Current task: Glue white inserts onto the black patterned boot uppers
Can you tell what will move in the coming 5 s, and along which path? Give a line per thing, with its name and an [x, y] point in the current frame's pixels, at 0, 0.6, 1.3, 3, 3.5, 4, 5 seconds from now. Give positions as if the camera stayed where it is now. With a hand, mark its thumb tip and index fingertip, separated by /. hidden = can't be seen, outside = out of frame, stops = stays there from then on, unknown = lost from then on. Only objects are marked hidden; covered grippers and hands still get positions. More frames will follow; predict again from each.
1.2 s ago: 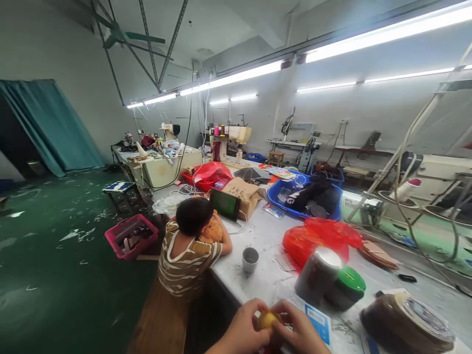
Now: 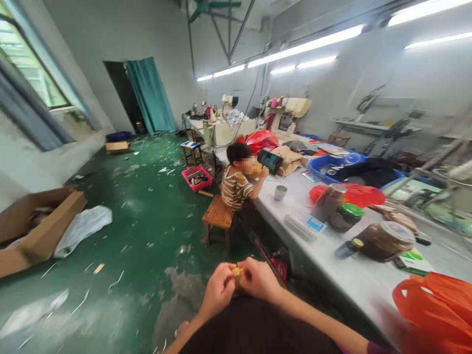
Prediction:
yellow passion fruit: [237, 274] outside outside hidden hidden outside outside
left hand: [232, 283]/[233, 287] outside outside unknown
right hand: [246, 275]/[243, 277] outside outside unknown

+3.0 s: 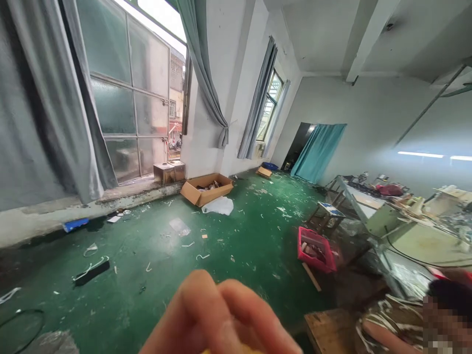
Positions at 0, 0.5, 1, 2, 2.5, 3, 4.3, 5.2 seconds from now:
yellow passion fruit: hidden hidden outside [258, 321] [252, 332] [248, 333] [243, 338] [250, 328]

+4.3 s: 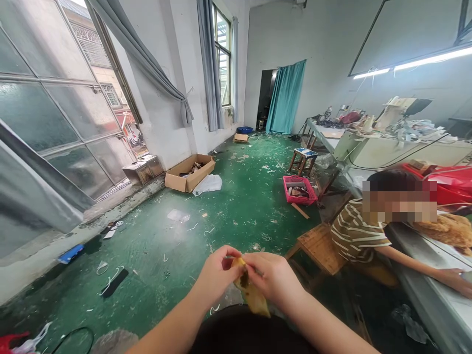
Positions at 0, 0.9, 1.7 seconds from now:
left hand: [246, 266]/[241, 260] [235, 259]/[242, 260] [234, 263]/[240, 271]
right hand: [249, 264]/[241, 269] [253, 254]/[245, 249] [257, 264]/[242, 261]

